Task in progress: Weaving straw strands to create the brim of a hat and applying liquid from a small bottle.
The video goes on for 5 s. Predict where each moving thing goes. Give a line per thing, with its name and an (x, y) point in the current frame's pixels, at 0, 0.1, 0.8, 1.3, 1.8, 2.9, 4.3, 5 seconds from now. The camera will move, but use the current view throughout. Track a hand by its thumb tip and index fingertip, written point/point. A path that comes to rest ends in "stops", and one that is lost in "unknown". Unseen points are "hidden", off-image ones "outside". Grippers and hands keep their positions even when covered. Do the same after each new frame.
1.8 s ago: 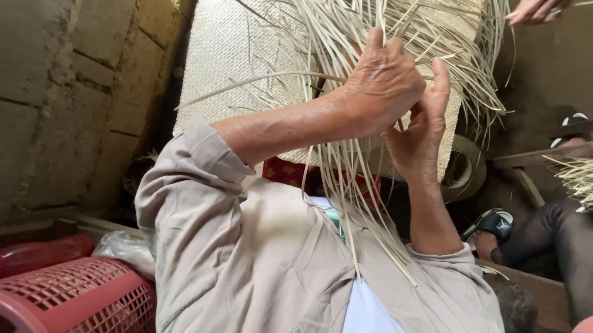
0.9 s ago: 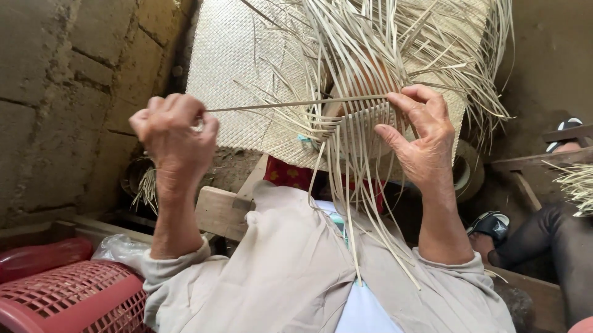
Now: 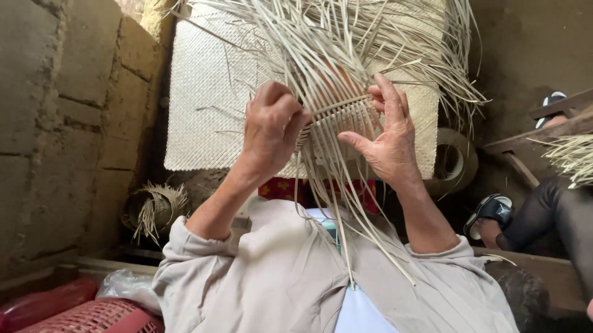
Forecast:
small clear glass bottle with yellow cap: hidden hidden hidden hidden hidden (364, 72) (364, 72) (382, 70)
partly woven straw hat with loose strands: (341, 120) (342, 117) (331, 122) (328, 127) (323, 125) (336, 109) (341, 105) (339, 114)
left hand: (305, 108)/(297, 119) (307, 116)/(297, 129) (301, 124)/(299, 131) (303, 123)/(295, 130) (301, 127)/(297, 131) (312, 120)/(289, 136) (314, 119)/(297, 135) (315, 121)/(296, 134)
right hand: (338, 135)/(378, 78) (337, 133)/(383, 75) (353, 135)/(373, 102) (331, 184)/(312, 177) (299, 176)/(291, 173) outside (388, 70)/(385, 72) (368, 73)/(375, 63)

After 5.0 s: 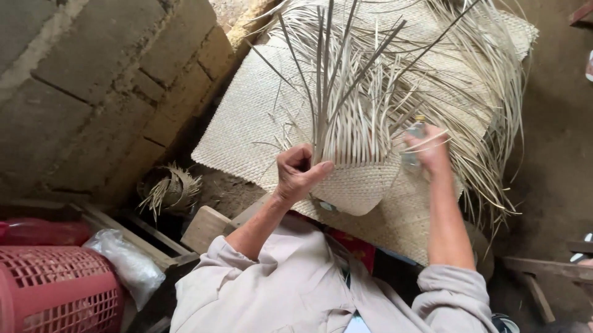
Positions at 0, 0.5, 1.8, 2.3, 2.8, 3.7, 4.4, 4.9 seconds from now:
small clear glass bottle with yellow cap: (414, 142) (485, 203) (376, 183) (374, 177) (377, 178) (380, 185) (352, 187) (365, 155)
partly woven straw hat with loose strands: (356, 165) (347, 164) (350, 164) (352, 162) (348, 161) (345, 162) (347, 159) (346, 157)
left hand: (332, 163)/(311, 168) (322, 165)/(300, 170) (331, 165)/(312, 160) (335, 169)/(332, 154) (313, 167)/(334, 141) (339, 187)/(322, 139) (343, 146)/(345, 112) (344, 144)/(347, 114)
right hand: (401, 140)/(412, 134) (515, 201)/(502, 192) (390, 198)/(406, 185) (387, 202)/(405, 186) (390, 188)/(401, 180) (385, 187)/(403, 181) (372, 203)/(386, 195) (395, 170)/(392, 168)

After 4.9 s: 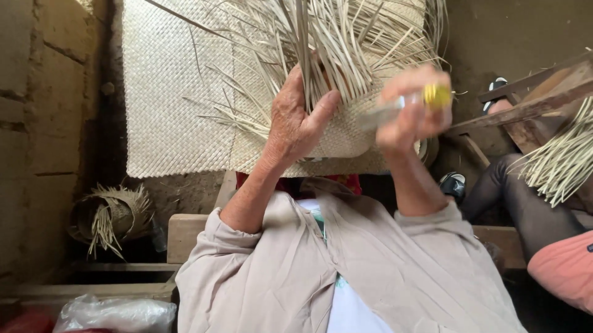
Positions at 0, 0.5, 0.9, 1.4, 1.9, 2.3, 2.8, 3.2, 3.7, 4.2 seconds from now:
small clear glass bottle with yellow cap: (398, 106) (381, 86) (379, 138) (375, 162) (387, 163) (388, 95) (381, 76) (394, 129) (399, 141) (406, 138)
left hand: (335, 93)/(321, 52) (332, 94)/(322, 54) (332, 94)/(323, 57) (332, 94)/(324, 59) (333, 90)/(324, 57) (334, 90)/(325, 57) (346, 96)/(324, 51) stops
right hand: (412, 104)/(400, 101) (405, 74)/(394, 71) (388, 136)/(380, 122) (378, 170)/(378, 149) (393, 168)/(389, 146) (406, 90)/(396, 81) (398, 63)/(388, 58) (408, 124)/(396, 115) (403, 141)/(401, 120) (411, 138)/(402, 118)

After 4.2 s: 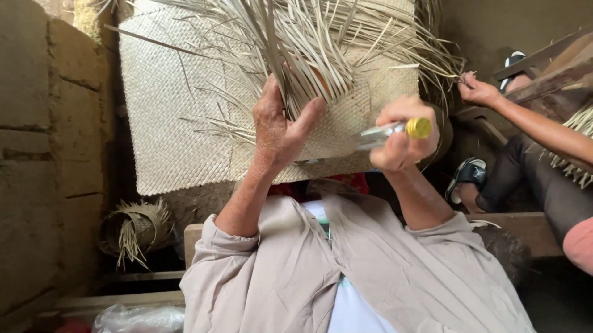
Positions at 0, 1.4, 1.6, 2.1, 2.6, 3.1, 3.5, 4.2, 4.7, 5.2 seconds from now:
small clear glass bottle with yellow cap: (389, 134) (375, 69) (391, 113) (393, 104) (394, 88) (392, 87) (384, 61) (390, 65) (389, 60) (393, 86)
partly woven straw hat with loose strands: (326, 107) (329, 104) (327, 103) (329, 103) (330, 100) (334, 95) (334, 97) (338, 91) (336, 92) (333, 91)
left hand: (321, 97)/(302, 69) (322, 95)/(303, 61) (320, 94)/(303, 62) (322, 93)/(305, 69) (322, 92)/(306, 66) (326, 88)/(303, 56) (327, 88)/(306, 60) (329, 86)/(303, 48) stops
right hand: (392, 134)/(385, 115) (396, 43)/(379, 48) (405, 97)/(394, 97) (409, 84)/(393, 87) (419, 64)/(400, 67) (410, 65)/(394, 66) (408, 35)/(392, 40) (409, 31)/(393, 38) (409, 29)/(393, 34) (408, 65)/(396, 69)

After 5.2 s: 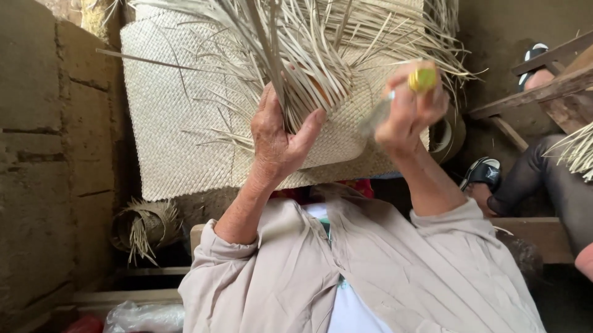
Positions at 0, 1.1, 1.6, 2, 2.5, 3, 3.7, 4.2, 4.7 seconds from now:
small clear glass bottle with yellow cap: (388, 105) (386, 108) (391, 139) (375, 112) (358, 86) (349, 101) (351, 107) (345, 138) (340, 106)
left hand: (320, 109)/(291, 72) (318, 110)/(293, 72) (316, 108)/(290, 69) (314, 107)/(288, 67) (310, 104)/(291, 68) (309, 102)/(292, 68) (306, 101)/(290, 65) stops
right hand: (404, 85)/(393, 87) (403, 91)/(393, 87) (401, 132)/(393, 124) (393, 100)/(387, 109) (378, 76)/(368, 69) (361, 94)/(354, 85) (364, 105)/(355, 102) (353, 147)/(346, 127) (353, 105)/(343, 95)

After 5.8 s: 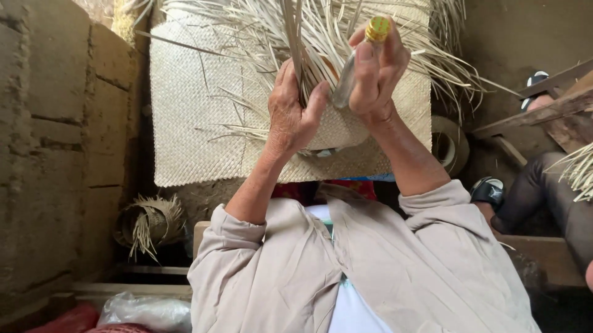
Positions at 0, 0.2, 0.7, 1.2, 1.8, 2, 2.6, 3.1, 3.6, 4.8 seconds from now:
small clear glass bottle with yellow cap: (353, 70) (392, 121) (382, 86) (366, 73) (370, 74) (389, 124) (391, 102) (399, 102) (399, 89) (380, 53)
partly woven straw hat with loose strands: (331, 100) (334, 96) (331, 92) (331, 98) (332, 95) (336, 91) (338, 90) stops
right hand: (371, 55)/(363, 56) (399, 114)/(394, 105) (388, 88)/(382, 79) (385, 56)/(374, 57) (392, 60)/(378, 57) (395, 118)/(388, 110) (404, 87)/(394, 88) (412, 87)/(399, 84) (415, 67)/(405, 67) (393, 24)/(383, 24)

